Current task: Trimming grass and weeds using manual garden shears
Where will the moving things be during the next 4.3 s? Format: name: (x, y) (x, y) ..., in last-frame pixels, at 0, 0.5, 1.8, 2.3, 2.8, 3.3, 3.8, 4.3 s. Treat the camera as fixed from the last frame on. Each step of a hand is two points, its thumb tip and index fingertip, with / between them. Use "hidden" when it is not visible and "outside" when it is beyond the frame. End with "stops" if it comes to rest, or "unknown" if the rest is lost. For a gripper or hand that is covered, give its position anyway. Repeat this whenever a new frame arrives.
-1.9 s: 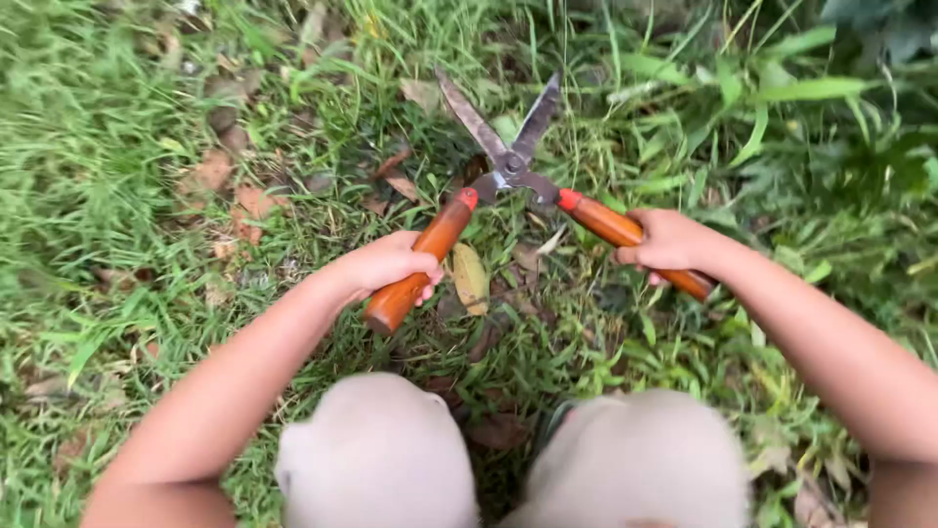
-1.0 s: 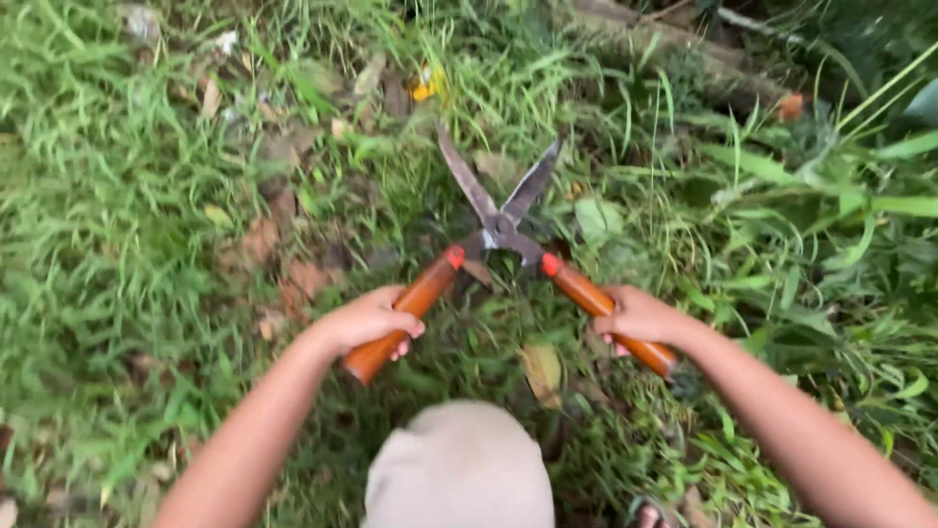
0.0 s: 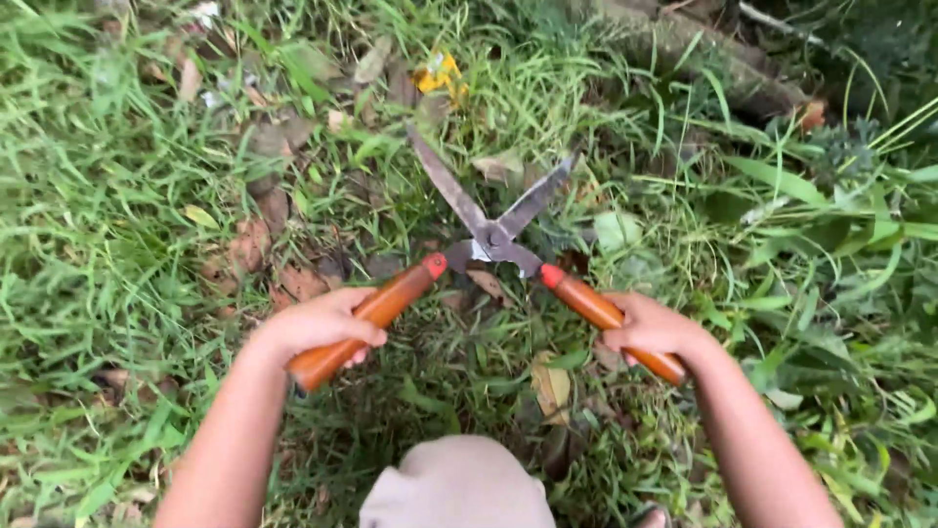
garden shears with orange wooden handles: (494, 239) (517, 224) (515, 192) (530, 202) (544, 209) (558, 220) (540, 211) (428, 265)
left hand: (385, 340)/(392, 316) (420, 324)/(424, 297) (505, 284)/(500, 275) (481, 293)/(478, 278) (472, 299)/(472, 286) (463, 304)/(467, 285) (494, 332)/(495, 305) (432, 389)/(419, 353)
right hand: (603, 340)/(586, 309) (623, 336)/(608, 314) (550, 291)/(549, 284) (587, 307)/(587, 296) (622, 320)/(612, 304) (646, 322)/(633, 306) (597, 341)/(590, 316) (475, 372)/(476, 353)

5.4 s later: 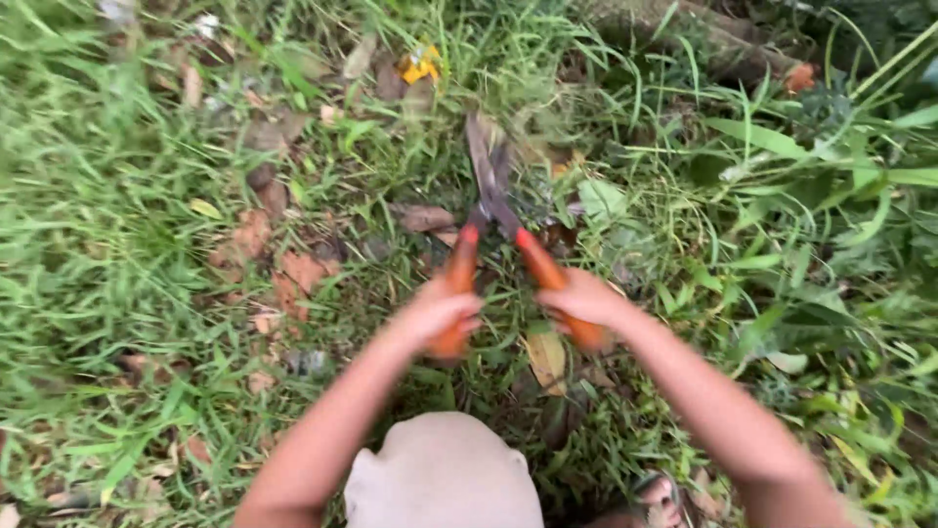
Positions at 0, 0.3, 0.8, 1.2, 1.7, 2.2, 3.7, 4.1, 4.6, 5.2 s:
garden shears with orange wooden handles: (492, 202) (510, 224) (517, 182) (508, 121) (515, 131) (594, 158) (651, 209) (532, 144) (470, 139) (470, 109)
left hand: (482, 304)/(474, 279) (425, 328)/(433, 298) (451, 289)/(458, 262) (515, 236)/(501, 215) (510, 239)/(498, 220) (542, 231)/(541, 231) (532, 263)/(537, 241) (522, 239)/(514, 234) (470, 217)/(464, 216) (481, 199)/(471, 197)
right hand: (537, 302)/(537, 295) (606, 318)/(598, 298) (574, 295)/(574, 274) (532, 227)/(537, 207) (540, 232)/(544, 219) (608, 266)/(608, 263) (704, 348)/(701, 324) (561, 241)/(564, 241) (501, 225)/(507, 219) (503, 203)/(509, 198)

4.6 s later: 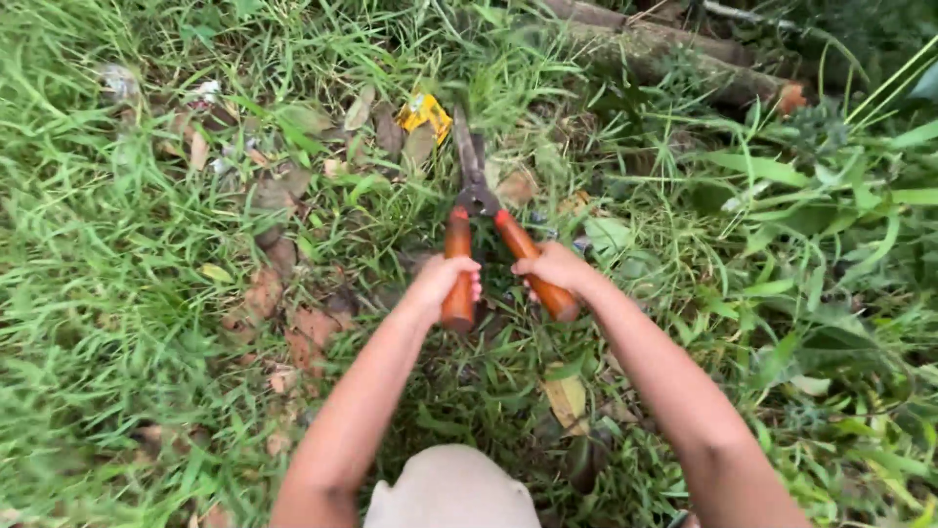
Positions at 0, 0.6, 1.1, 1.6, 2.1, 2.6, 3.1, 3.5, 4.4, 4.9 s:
garden shears with orange wooden handles: (475, 191) (473, 163) (498, 263) (471, 287) (418, 251) (498, 241) (511, 206) (467, 163) (508, 229) (507, 210)
left hand: (480, 268)/(474, 266) (490, 250)/(480, 247) (420, 383)/(426, 347) (406, 428)/(414, 392) (443, 360)/(429, 342) (424, 354)/(430, 321) (457, 315)/(461, 289) (497, 265)/(487, 252) (425, 324)/(437, 297) (425, 300)/(434, 281)
right hand: (511, 273)/(517, 265) (513, 253)/(518, 247) (594, 378)/(584, 350) (615, 376)/(608, 351) (494, 348)/(497, 325) (613, 340)/(606, 318) (607, 316)/(600, 302) (540, 268)/(537, 258) (644, 313)/(627, 296) (631, 294)/(619, 272)

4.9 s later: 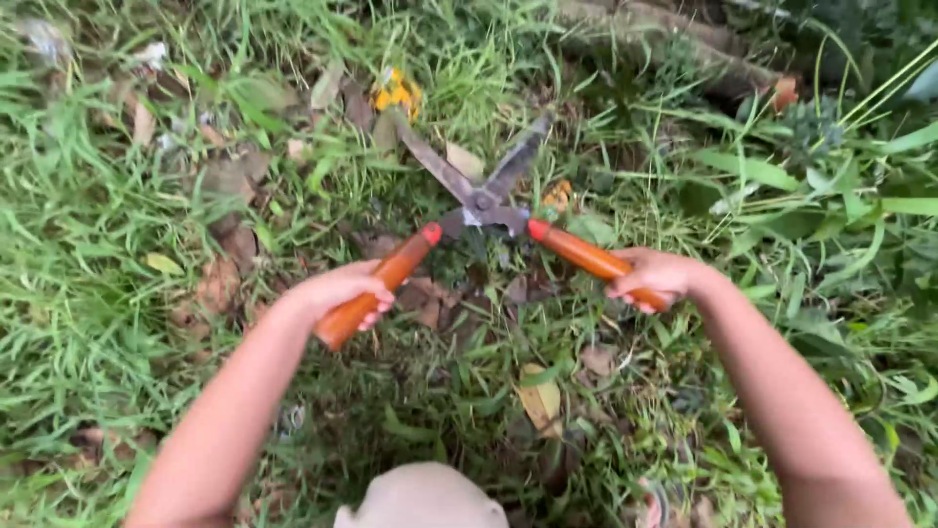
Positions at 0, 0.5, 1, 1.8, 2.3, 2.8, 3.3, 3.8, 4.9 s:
garden shears with orange wooden handles: (482, 205) (492, 201) (474, 186) (479, 196) (490, 207) (482, 185) (475, 159) (470, 135) (458, 146)
left hand: (392, 301)/(403, 279) (405, 292)/(407, 273) (415, 278)/(419, 262) (395, 284)/(405, 264) (397, 282)/(402, 266) (392, 272)/(391, 255) (456, 250)/(444, 239) (487, 212)/(470, 209) (500, 221)/(491, 223)
right hand: (609, 297)/(597, 272) (626, 284)/(616, 269) (590, 271)/(579, 256) (599, 281)/(586, 264) (610, 301)/(604, 284) (606, 290)/(592, 273) (554, 263)/(553, 251) (522, 233)/(521, 229) (518, 236)/(522, 232)

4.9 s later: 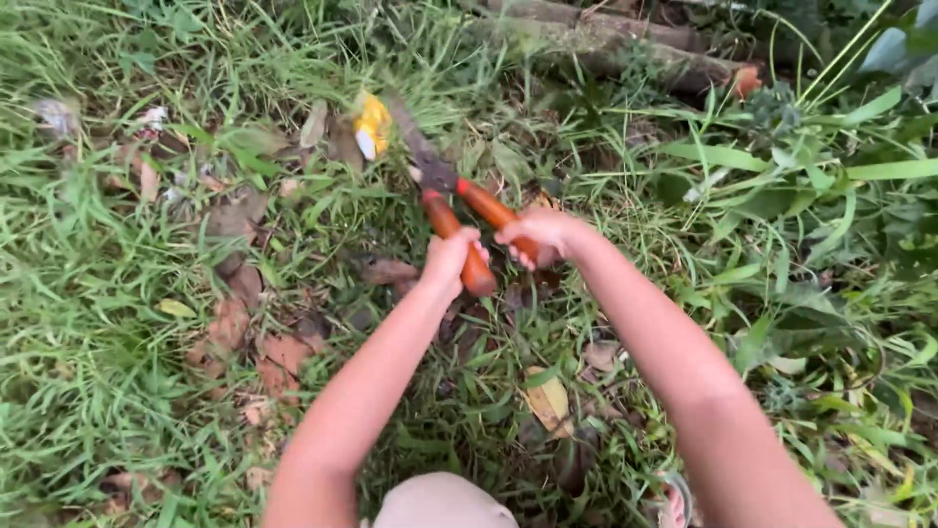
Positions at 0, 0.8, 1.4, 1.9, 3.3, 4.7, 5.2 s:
garden shears with orange wooden handles: (432, 166) (484, 196) (438, 175) (473, 181) (497, 189) (439, 195) (457, 192)
left hand: (481, 232)/(473, 235) (400, 295)/(403, 279) (474, 295)/(457, 274) (448, 334)/(447, 284) (509, 312)/(503, 297) (476, 309)/(461, 297) (466, 318)/(453, 303)
right hand: (499, 244)/(503, 240) (635, 289)/(623, 276) (508, 292)/(505, 277) (573, 289)/(570, 302) (545, 341)/(555, 311) (498, 307)/(497, 272) (528, 307)/(527, 270)

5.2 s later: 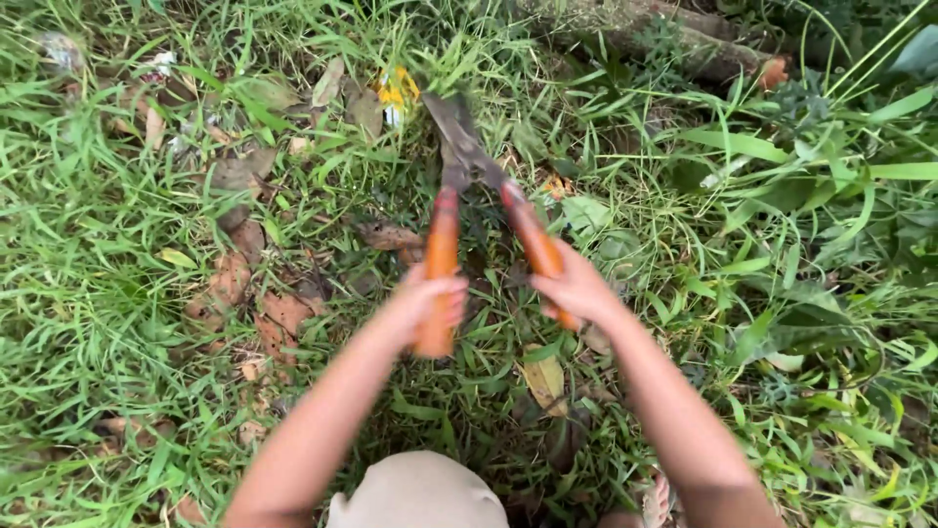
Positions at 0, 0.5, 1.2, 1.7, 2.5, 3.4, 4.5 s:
garden shears with orange wooden handles: (466, 155) (471, 177) (463, 157) (482, 172) (477, 184) (457, 149) (446, 145)
left hand: (466, 283)/(454, 269) (405, 298)/(409, 284) (446, 284)/(442, 271) (404, 293)/(407, 276) (398, 308)/(403, 289) (414, 269)/(423, 222) (478, 251)/(463, 245)
right hand: (529, 278)/(530, 242) (560, 299)/(550, 264) (519, 279)/(523, 246) (580, 304)/(572, 259) (564, 314)/(559, 274) (532, 270)/(527, 231) (508, 247)/(494, 208)

